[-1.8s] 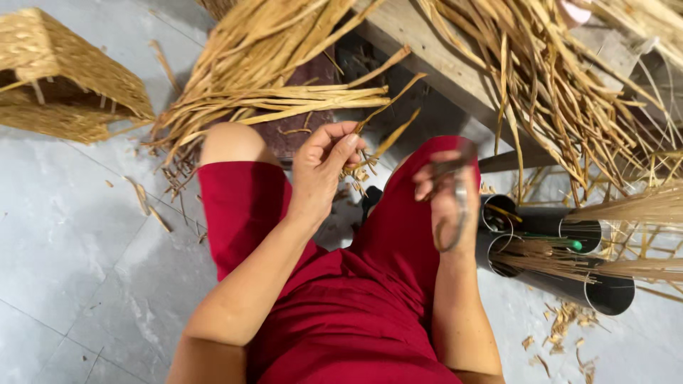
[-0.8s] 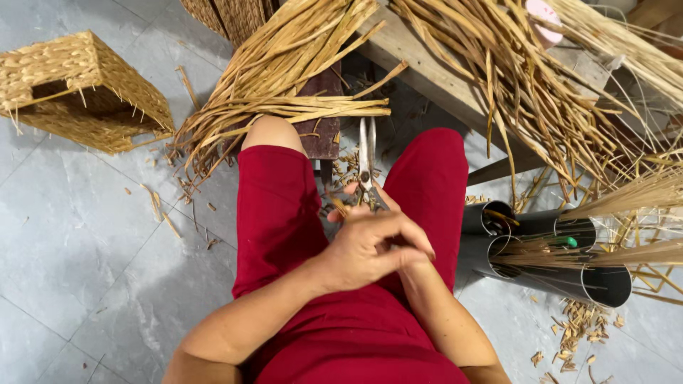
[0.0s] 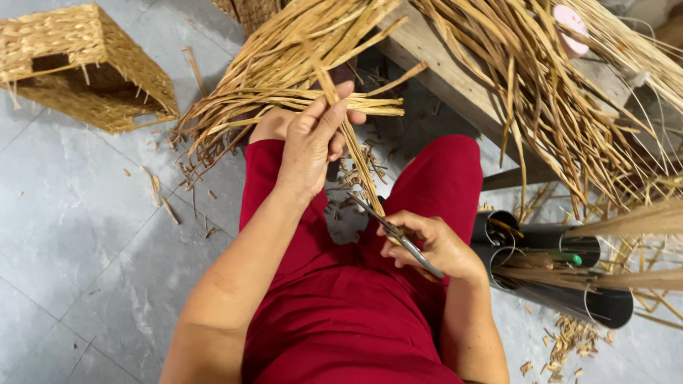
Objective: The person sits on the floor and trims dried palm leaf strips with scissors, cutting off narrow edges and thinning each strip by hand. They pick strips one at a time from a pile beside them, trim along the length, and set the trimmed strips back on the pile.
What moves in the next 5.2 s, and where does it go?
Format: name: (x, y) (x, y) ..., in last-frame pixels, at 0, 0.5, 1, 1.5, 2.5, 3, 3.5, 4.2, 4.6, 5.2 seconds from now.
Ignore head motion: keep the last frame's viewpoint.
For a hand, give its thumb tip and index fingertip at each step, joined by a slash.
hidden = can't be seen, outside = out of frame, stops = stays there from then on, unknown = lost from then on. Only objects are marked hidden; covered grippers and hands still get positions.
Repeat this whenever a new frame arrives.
metal scissors: (392, 229) (421, 213) (412, 182) (401, 180) (432, 174) (476, 97) (515, 27) (472, 98) (467, 118) (421, 178)
dried palm leaf strip: (349, 137) (366, 199) (361, 233) (357, 230) (356, 226) hidden hidden hidden hidden hidden
dried palm leaf strip: hidden hidden hidden hidden hidden hidden hidden (379, 97) (374, 160) (392, 154)
left hand: (340, 108)/(350, 91) (343, 112)/(349, 97) (380, 164)/(386, 148) (379, 175)/(375, 171) (385, 175)/(380, 167) (331, 101)/(330, 98) (351, 111)/(355, 110) (371, 109)/(370, 97) (381, 166)/(379, 149) (383, 162)/(391, 157)
right hand: (389, 255)/(382, 233) (410, 232)/(410, 199) (383, 214)/(417, 169) (368, 210)/(408, 165) (389, 202)/(414, 173) unknown

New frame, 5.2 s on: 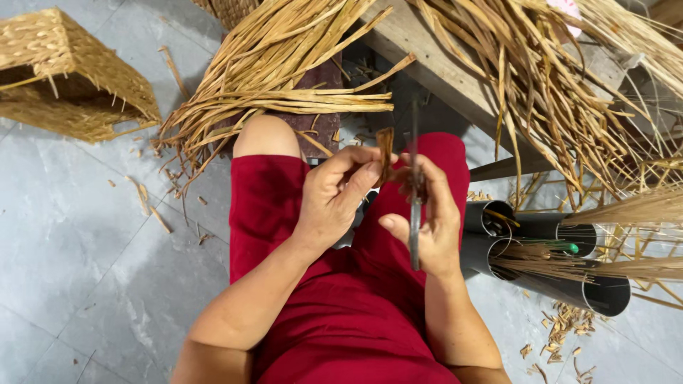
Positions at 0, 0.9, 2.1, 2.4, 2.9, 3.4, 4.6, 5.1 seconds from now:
metal scissors: (414, 183) (397, 184) (620, 282) (558, 211) (426, 144) (440, 124) (671, 152) (632, 160)
dried palm leaf strip: (382, 160) (375, 169) (394, 219) (328, 252) (300, 246) (325, 255) (599, 65) hidden
left hand: (373, 169)/(381, 162) (368, 170)/(377, 169) (243, 105)/(262, 90) (283, 120)/(295, 99) (329, 171)/(346, 153) (370, 194)/(372, 190) unknown
right hand: (379, 219)/(415, 155) (368, 214)/(394, 173) (622, 323)/(636, 302) (506, 227)/(521, 173) (411, 184)/(410, 132) (396, 162)/(415, 125) (675, 123)/(676, 125) (640, 137)/(629, 136)

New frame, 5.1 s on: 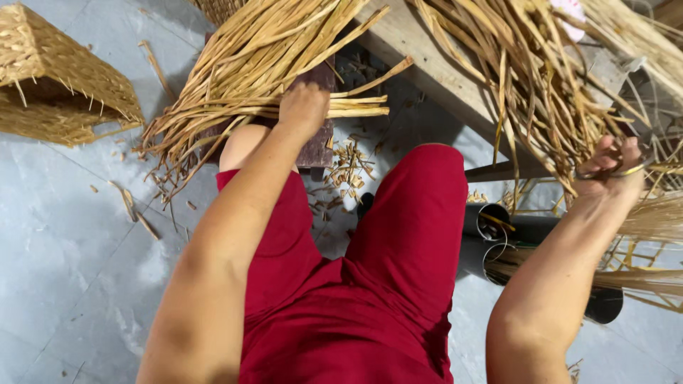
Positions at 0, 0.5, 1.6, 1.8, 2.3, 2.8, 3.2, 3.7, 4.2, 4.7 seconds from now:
metal scissors: (630, 165) (610, 154) (443, 104) (463, 107) (482, 113) (478, 115) (479, 114) (555, 128) (457, 145) (487, 178)
dried palm leaf strip: hidden hidden (366, 134) (356, 131) (348, 125) (339, 131) (337, 130) (364, 119) (362, 204) (351, 213)
left hand: (322, 109)/(322, 106) (325, 102)/(322, 94) (355, 143)/(352, 134) (349, 141)/(346, 132) (328, 136)/(326, 129) (314, 138)/(314, 130) (313, 136)/(313, 130) (133, 127)/(138, 115) (377, 200)/(377, 175) (395, 180)/(397, 180)
right hand: (639, 143)/(628, 141) (608, 149)/(593, 143) (413, 113)/(428, 96) (423, 111)/(438, 97) (448, 109)/(461, 93) (445, 112)/(456, 97) (444, 114)/(455, 98) (517, 117)/(522, 109) (396, 176)/(410, 147) (426, 196)/(461, 156)

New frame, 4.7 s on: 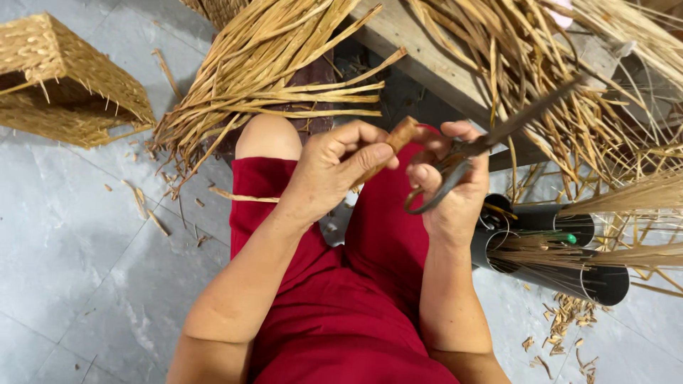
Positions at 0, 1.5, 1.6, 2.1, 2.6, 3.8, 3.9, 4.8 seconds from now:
metal scissors: (475, 147) (392, 182) (392, 182) (445, 185) (608, 192) (431, 164) (436, 176) (505, 156)
dried palm leaf strip: (347, 187) (348, 207) (348, 207) (317, 195) (417, 173) (349, 221) (353, 211) hidden
left hand: (388, 152)/(390, 154) (373, 161)/(366, 165) (375, 162)/(367, 166) (401, 191)/(396, 189) (247, 122)/(254, 112) (328, 179)/(341, 164) (300, 148)/(325, 136) (291, 126)/(300, 118)
right hand: (417, 167)/(450, 128) (364, 208)/(378, 176) (366, 207)/(377, 178) (414, 174)/(436, 160) (567, 173)/(582, 173) (406, 194)/(415, 158) (398, 206)/(413, 168) outside

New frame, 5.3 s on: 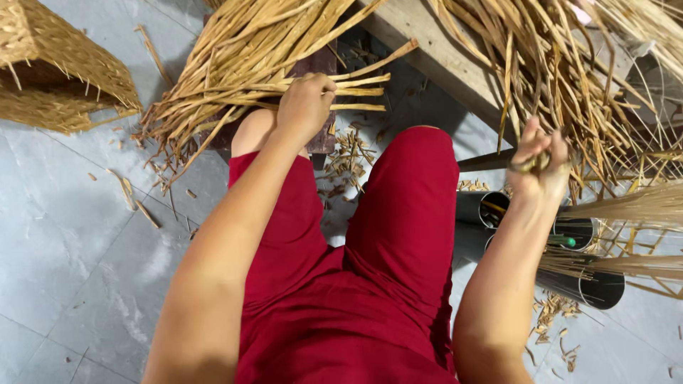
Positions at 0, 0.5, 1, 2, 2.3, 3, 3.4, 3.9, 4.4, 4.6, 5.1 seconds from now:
metal scissors: (539, 149) (489, 159) (494, 153) (440, 208) (407, 204) (400, 203) (407, 203) (533, 215) (651, 267) (606, 210) (458, 191)
dried palm leaf strip: hidden hidden (376, 150) (373, 212) (369, 218) (369, 221) (375, 217) (412, 203) (404, 178) (387, 200) (352, 222)
left hand: (332, 95)/(332, 90) (325, 105)/(322, 96) (359, 163)/(366, 168) (379, 187)/(377, 167) (374, 187)/(376, 174) (380, 184)/(376, 181) (386, 190)/(376, 189) (419, 240)/(414, 250) (280, 116)/(293, 104) (293, 125)/(306, 110) (333, 180)/(344, 170)
right hand: (558, 134)/(549, 127) (474, 150)/(469, 142) (451, 153)/(467, 136) (392, 245)/(434, 165) (368, 256)/(409, 182) (370, 244)/(404, 186) (376, 236)/(403, 190) (495, 208)/(508, 197) (620, 244)/(661, 231) (568, 207)/(608, 191) (430, 230)/(457, 173)

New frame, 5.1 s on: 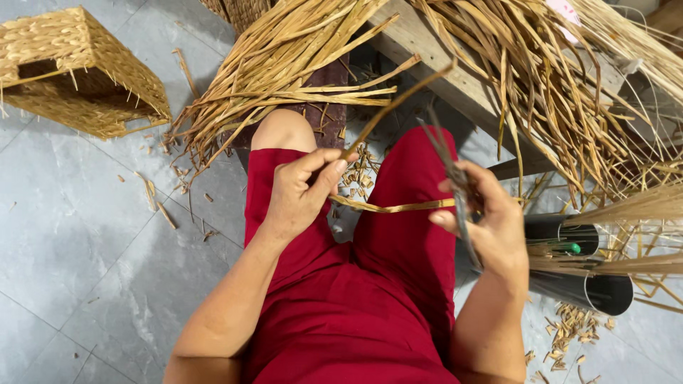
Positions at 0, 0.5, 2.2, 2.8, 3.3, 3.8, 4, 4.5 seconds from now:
metal scissors: (457, 181) (466, 179) (517, 12) (469, 85) (470, 91) (505, 121) (577, 159) (469, 130)
dried palm leaf strip: hidden hidden hidden hidden (363, 96) (398, 124) (441, 153) (402, 181)
left hand: (341, 165)/(351, 157) (342, 168)/(351, 161) (346, 115)/(350, 103) (334, 108)/(331, 94) (361, 100)/(368, 105) (345, 82)/(328, 82) (345, 87)/(318, 74) (403, 146)/(416, 136)
right hand: (431, 218)/(456, 166) (435, 197)/(450, 165) outside (437, 96)/(446, 88) (429, 95)/(446, 89) (476, 110)/(476, 112) (556, 139)/(546, 136) (417, 160)/(449, 133)

